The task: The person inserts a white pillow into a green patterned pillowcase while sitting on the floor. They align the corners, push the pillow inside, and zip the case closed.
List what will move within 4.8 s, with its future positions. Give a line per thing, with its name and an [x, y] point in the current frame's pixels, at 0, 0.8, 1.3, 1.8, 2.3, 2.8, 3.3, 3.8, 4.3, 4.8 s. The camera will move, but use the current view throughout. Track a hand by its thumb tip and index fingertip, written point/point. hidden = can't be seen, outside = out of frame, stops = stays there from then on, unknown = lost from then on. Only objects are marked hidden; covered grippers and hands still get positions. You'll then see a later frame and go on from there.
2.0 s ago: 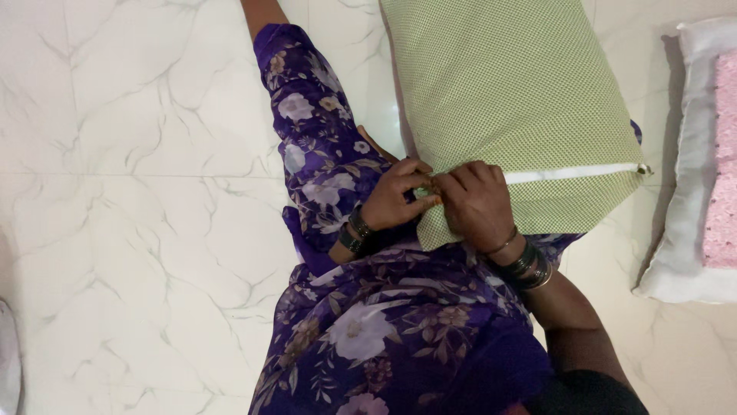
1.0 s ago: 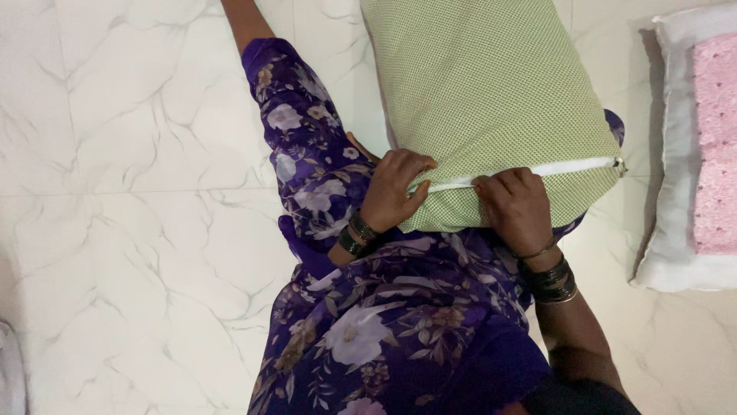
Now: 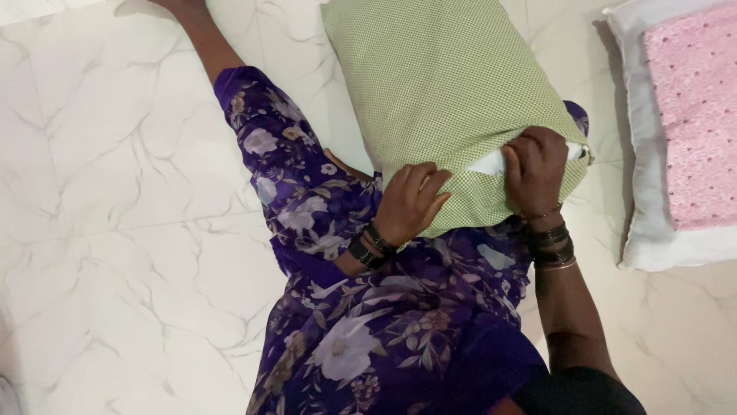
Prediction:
pillow in green patterned pillowcase: [451, 106] [403, 81] [403, 82] [402, 82] [401, 81] [406, 83] [415, 93] [419, 105] [414, 97] [414, 88]
left hand: [450, 194]/[448, 170] [376, 141]/[379, 120] [444, 168]/[453, 157] [452, 152]/[457, 145] [450, 158]/[454, 150] [444, 176]/[451, 176] [431, 200]/[437, 199] [338, 164]/[329, 138] [319, 151]/[314, 144] [316, 156]/[312, 140]
right hand: [509, 147]/[518, 142] [473, 176]/[480, 149] [487, 155]/[494, 151] [490, 162]/[497, 154] [483, 161]/[485, 154] [478, 180]/[478, 171] [463, 195]/[462, 191] [480, 192]/[484, 181] [417, 188]/[428, 172] [430, 171]/[427, 165]

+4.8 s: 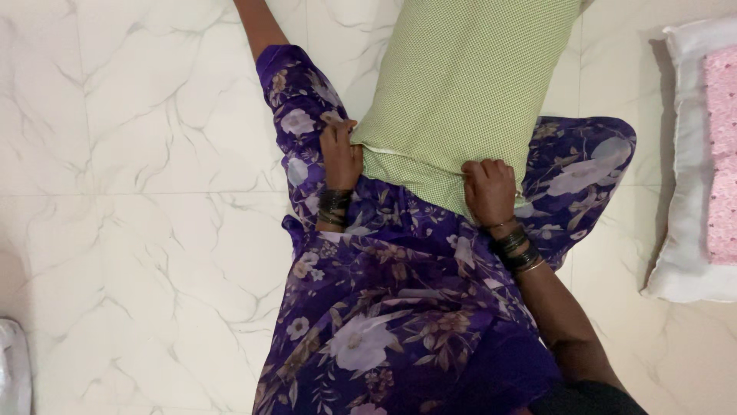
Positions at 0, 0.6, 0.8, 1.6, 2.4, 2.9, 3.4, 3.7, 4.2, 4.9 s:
pillow in green patterned pillowcase: [466, 90] [458, 40] [464, 33] outside outside [465, 6] [429, 30] stops
left hand: [354, 145]/[353, 128] [316, 25]/[321, 9] [331, 43]/[329, 15] [357, 59]/[349, 35] [357, 95]/[356, 96] [374, 99]/[365, 97] [314, 98]/[297, 80] [443, 33]/outside [433, 32]/outside [411, 41]/[393, 8]
right hand: [468, 176]/[466, 169] [409, 126]/[410, 120] [386, 123]/[387, 110] [436, 122]/[439, 117] [458, 107]/[462, 103] [617, 58]/[621, 54] [622, 61]/[624, 56] [566, 58]/[573, 53] [463, 48]/[477, 17] [445, 31]/outside

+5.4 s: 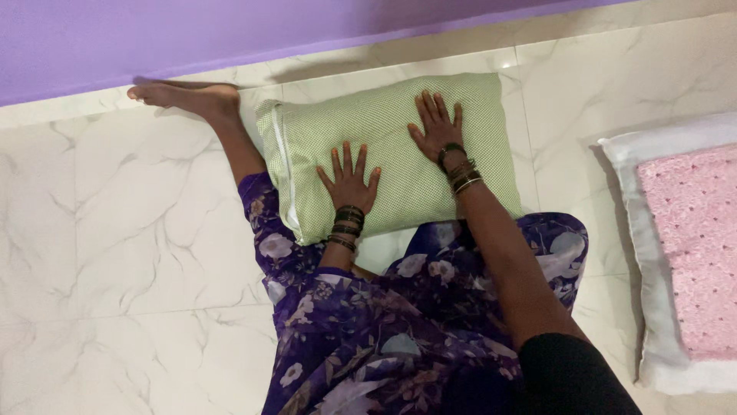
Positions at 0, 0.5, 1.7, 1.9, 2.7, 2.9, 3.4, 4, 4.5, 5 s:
pillow in green patterned pillowcase: [389, 154] [386, 158] [390, 164] [390, 170] [422, 150] [423, 150] [417, 146] stops
left hand: [378, 172]/[362, 147] [379, 174]/[363, 150] [354, 200]/[333, 177] [332, 218]/[313, 201] [320, 207]/[319, 203] [327, 205]/[333, 202] [336, 199]/[330, 192] [343, 201]/[332, 186] [331, 193]/[331, 190] [329, 192]/[329, 189]
right hand: [409, 126]/[420, 97] [451, 98]/[471, 83] [487, 170]/[513, 163] [430, 180]/[452, 158] [432, 154]/[451, 128] [372, 183]/[383, 152] [377, 164]/[382, 137] [323, 135]/[333, 105] [375, 97]/[393, 76] [286, 146]/[293, 129]

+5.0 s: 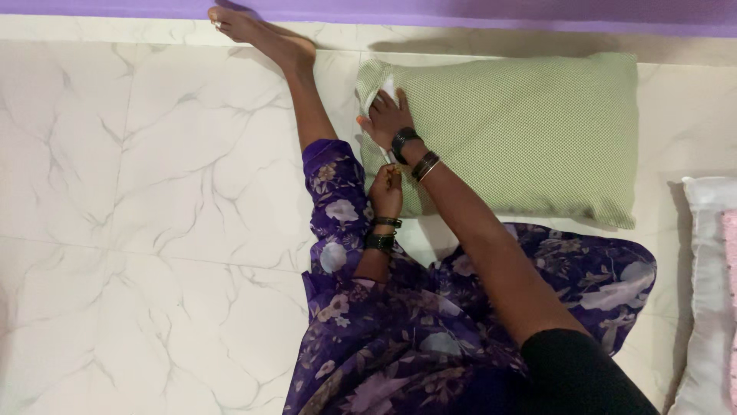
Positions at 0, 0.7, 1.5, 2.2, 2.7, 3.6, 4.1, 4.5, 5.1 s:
pillow in green patterned pillowcase: [500, 138] [502, 144] [500, 145] [511, 141] [540, 109] [513, 152] [500, 166] [503, 171] [499, 166]
left hand: [399, 170]/[398, 167] [394, 176]/[393, 172] [392, 174]/[391, 171] [366, 176]/[370, 167] [395, 174]/[406, 167] [396, 183]/[369, 165] [361, 193]/[360, 168] [479, 151]/[469, 122] [465, 162]/[460, 135]
right hand: [365, 115]/[373, 98] [401, 184]/[405, 156] [559, 180]/[595, 164] [475, 166]/[473, 148] [679, 125]/[662, 100] [541, 200]/[541, 186] [504, 228]/[508, 226] [480, 176]/[498, 155] [467, 161]/[479, 137]

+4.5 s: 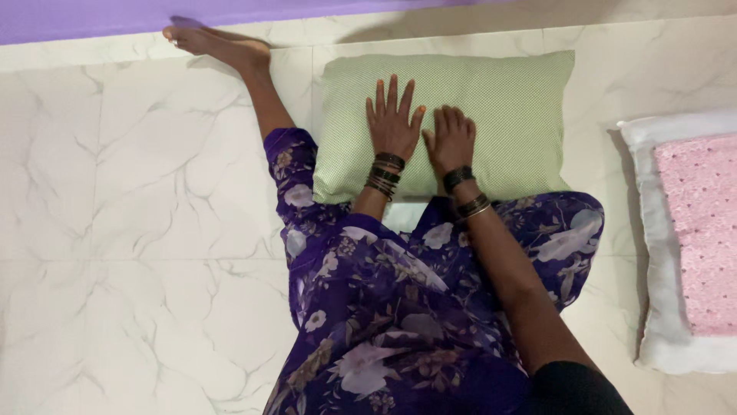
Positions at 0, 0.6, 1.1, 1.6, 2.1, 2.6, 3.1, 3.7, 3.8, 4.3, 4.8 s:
pillow in green patterned pillowcase: [443, 127] [441, 124] [433, 127] [431, 128] [422, 132] [421, 127] [421, 127] [423, 126] [424, 125] [436, 125] [434, 118]
left hand: [418, 109]/[404, 82] [410, 125]/[401, 99] [413, 125]/[403, 99] [413, 125]/[403, 100] [411, 125]/[401, 100] [411, 125]/[400, 99] [410, 124]/[399, 99] [409, 124]/[398, 100] [408, 123]/[397, 98] [410, 114]/[398, 88] [457, 131]/[447, 101]
right hand: [425, 134]/[438, 113] [411, 123]/[420, 100] [459, 92]/[476, 65] [503, 77]/[521, 63] [520, 74]/[535, 65] [529, 63]/[537, 56] [536, 52]/[547, 47] [544, 50]/[550, 50] [539, 55]/[549, 51] [469, 111]/[489, 85] [493, 106]/[518, 86]

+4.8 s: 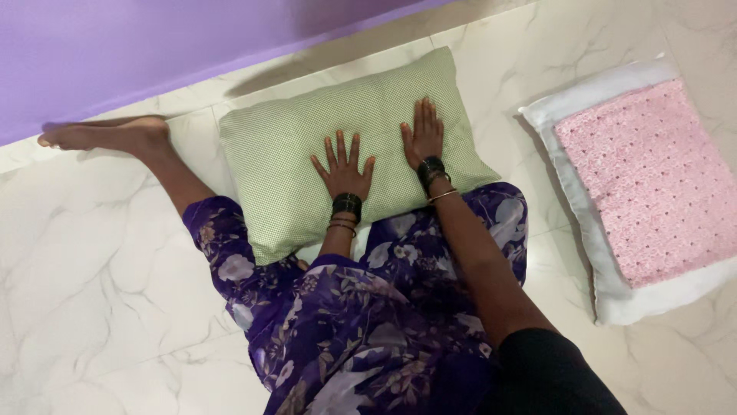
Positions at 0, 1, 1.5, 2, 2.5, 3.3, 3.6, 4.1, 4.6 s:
pillow in green patterned pillowcase: [351, 153] [344, 154] [343, 159] [347, 156] [351, 147] [368, 144] [369, 165] [373, 161] [373, 159]
left hand: [374, 160]/[357, 136] [365, 155]/[346, 132] [346, 175]/[329, 150] [267, 217]/[241, 205] [277, 214]/[252, 201] [272, 234]/[261, 214] [294, 171]/[272, 153] [344, 187]/[328, 165] [343, 186]/[327, 164]
right hand: [401, 127]/[419, 103] [445, 137]/[461, 129] [379, 179]/[380, 152] [335, 211]/[335, 179] [377, 208]/[373, 164] [451, 185]/[461, 182] [408, 145]/[419, 138] [372, 160]/[385, 139] [328, 158]/[324, 135]

